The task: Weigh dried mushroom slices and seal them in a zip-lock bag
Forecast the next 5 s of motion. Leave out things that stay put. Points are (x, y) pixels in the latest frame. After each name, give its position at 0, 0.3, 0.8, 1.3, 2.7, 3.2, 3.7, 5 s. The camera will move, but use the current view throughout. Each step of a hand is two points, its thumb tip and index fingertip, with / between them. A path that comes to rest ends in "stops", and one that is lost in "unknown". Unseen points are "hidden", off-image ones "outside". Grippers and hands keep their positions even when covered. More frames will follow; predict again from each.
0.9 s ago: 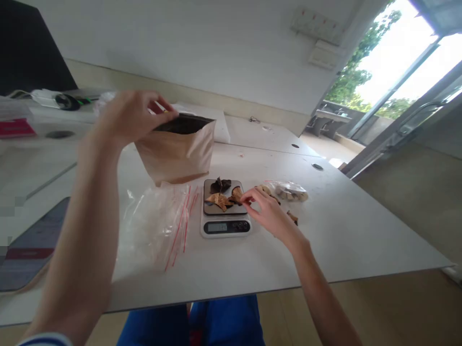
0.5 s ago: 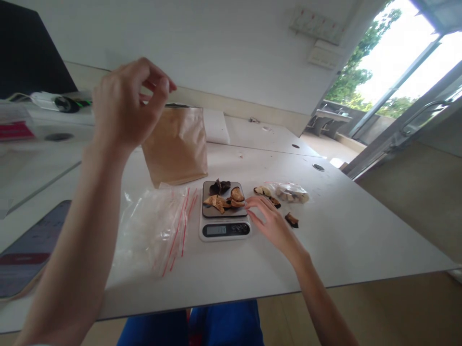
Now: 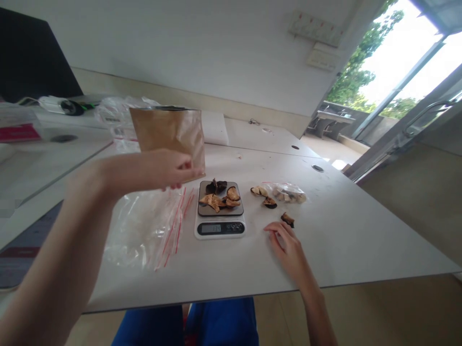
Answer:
clear zip-lock bag with red seal: hidden (159, 230) (193, 212) (178, 194) hidden hidden hidden (163, 194)
bunch of dried mushroom slices: (231, 197) (231, 197) (231, 197) (231, 197) (209, 169) hidden hidden (161, 196)
bunch of dark and tan dried mushroom slices: (214, 195) (214, 195) (214, 195) (214, 195) (214, 195) (211, 194) (214, 196) (162, 193)
right hand: (272, 234)/(265, 234) (272, 233)/(265, 233) (216, 210)/(215, 213) (239, 193)/(236, 192) (207, 171)/(209, 169) (203, 197)/(205, 179) (207, 198)/(209, 195) (161, 170)/(168, 165)

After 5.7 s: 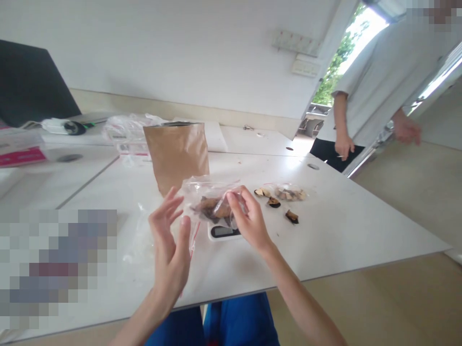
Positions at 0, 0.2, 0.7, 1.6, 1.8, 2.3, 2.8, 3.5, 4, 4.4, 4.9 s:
clear zip-lock bag with red seal: (212, 204) (221, 212) (228, 229) (235, 236) (235, 236) (234, 236) (233, 241) stops
bunch of dried mushroom slices: (208, 207) (216, 216) (224, 238) (227, 239) (227, 239) (225, 239) (224, 246) (226, 248) stops
bunch of dark and tan dried mushroom slices: (218, 209) (231, 217) (241, 235) (245, 240) (245, 240) (244, 240) (242, 244) (242, 248) stops
left hand: (186, 215)/(179, 197) (188, 203)/(186, 196) (195, 208)/(194, 216) (207, 221)/(206, 224) (207, 223)/(206, 226) (210, 224)/(208, 220) (208, 226)/(203, 232) (212, 229)/(208, 233) stops
right hand: (229, 195)/(225, 201) (245, 200)/(236, 201) (257, 209)/(249, 214) (267, 214)/(260, 226) (268, 215)/(259, 227) (261, 221)/(257, 221) (258, 220)/(253, 222) (255, 226)/(253, 228) (257, 226)/(255, 229) (257, 225)/(253, 226) (257, 224)/(253, 225)

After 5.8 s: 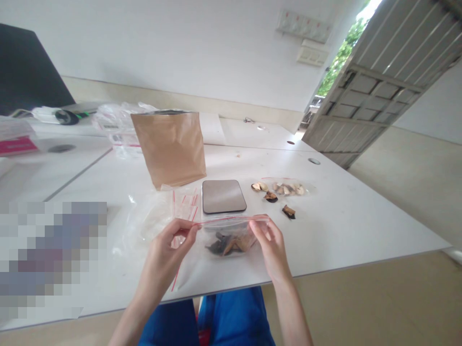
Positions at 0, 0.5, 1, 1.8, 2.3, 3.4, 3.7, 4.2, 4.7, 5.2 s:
clear zip-lock bag with red seal: (227, 238) (224, 237) (223, 239) (224, 240) (225, 239) (224, 238) (225, 239) (225, 237) (224, 238) (241, 250)
bunch of dried mushroom slices: (219, 244) (215, 243) (214, 244) (214, 245) (216, 246) (216, 246) (219, 247) (219, 244) (226, 252) (233, 260)
bunch of dark and tan dried mushroom slices: (237, 243) (233, 243) (232, 243) (232, 245) (233, 245) (232, 245) (232, 247) (230, 243) (239, 249) (249, 256)
left hand: (199, 227)/(197, 233) (203, 224)/(200, 227) (202, 225)/(199, 230) (208, 227)/(208, 227) (211, 228)/(211, 224) (218, 227)/(217, 229) (220, 228)/(218, 233) (223, 226)/(222, 225) (221, 226)/(219, 231) (231, 226)/(243, 242)
right hand: (251, 220)/(247, 221) (246, 223)/(242, 223) (245, 222)/(242, 222) (241, 224)/(238, 225) (239, 225)/(235, 224) (233, 227)/(230, 226) (232, 228)/(229, 229) (231, 225)/(228, 224) (227, 225)/(226, 227) (274, 215)/(253, 233)

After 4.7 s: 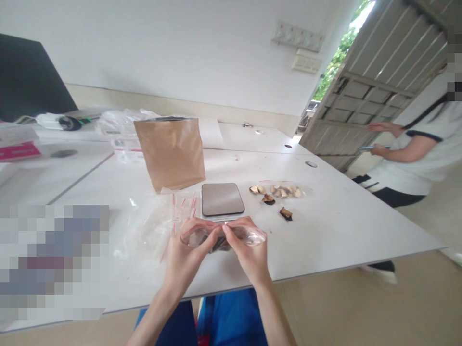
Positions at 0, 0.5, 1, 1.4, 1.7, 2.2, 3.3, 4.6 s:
clear zip-lock bag with red seal: (222, 238) (240, 250) (305, 188) (300, 202) stops
bunch of dried mushroom slices: (224, 252) (230, 260) (301, 193) hidden hidden hidden hidden (298, 208)
bunch of dark and tan dried mushroom slices: (237, 250) (246, 256) (313, 192) hidden hidden hidden hidden (308, 211)
brown dried mushroom slice: (286, 214) (286, 214) (286, 214) hidden hidden hidden (280, 202) (223, 208)
dark-edged dried mushroom slice: (268, 200) (268, 200) (268, 200) (268, 200) (268, 201) (264, 196) (278, 196) (232, 198)
left hand: (219, 227)/(217, 232) (228, 226)/(240, 242) (207, 168)/(220, 161) (193, 129)/(194, 113) (169, 115)/(163, 96) (160, 124)/(164, 120) (168, 123)/(170, 121) (170, 131)/(172, 121)
right hand: (225, 226)/(224, 228) (270, 216)/(250, 234) (322, 167)/(317, 177) (281, 201)/(274, 197) (269, 207)/(263, 198) (265, 196)/(258, 193) (283, 200)/(273, 199) (249, 186)/(245, 183)

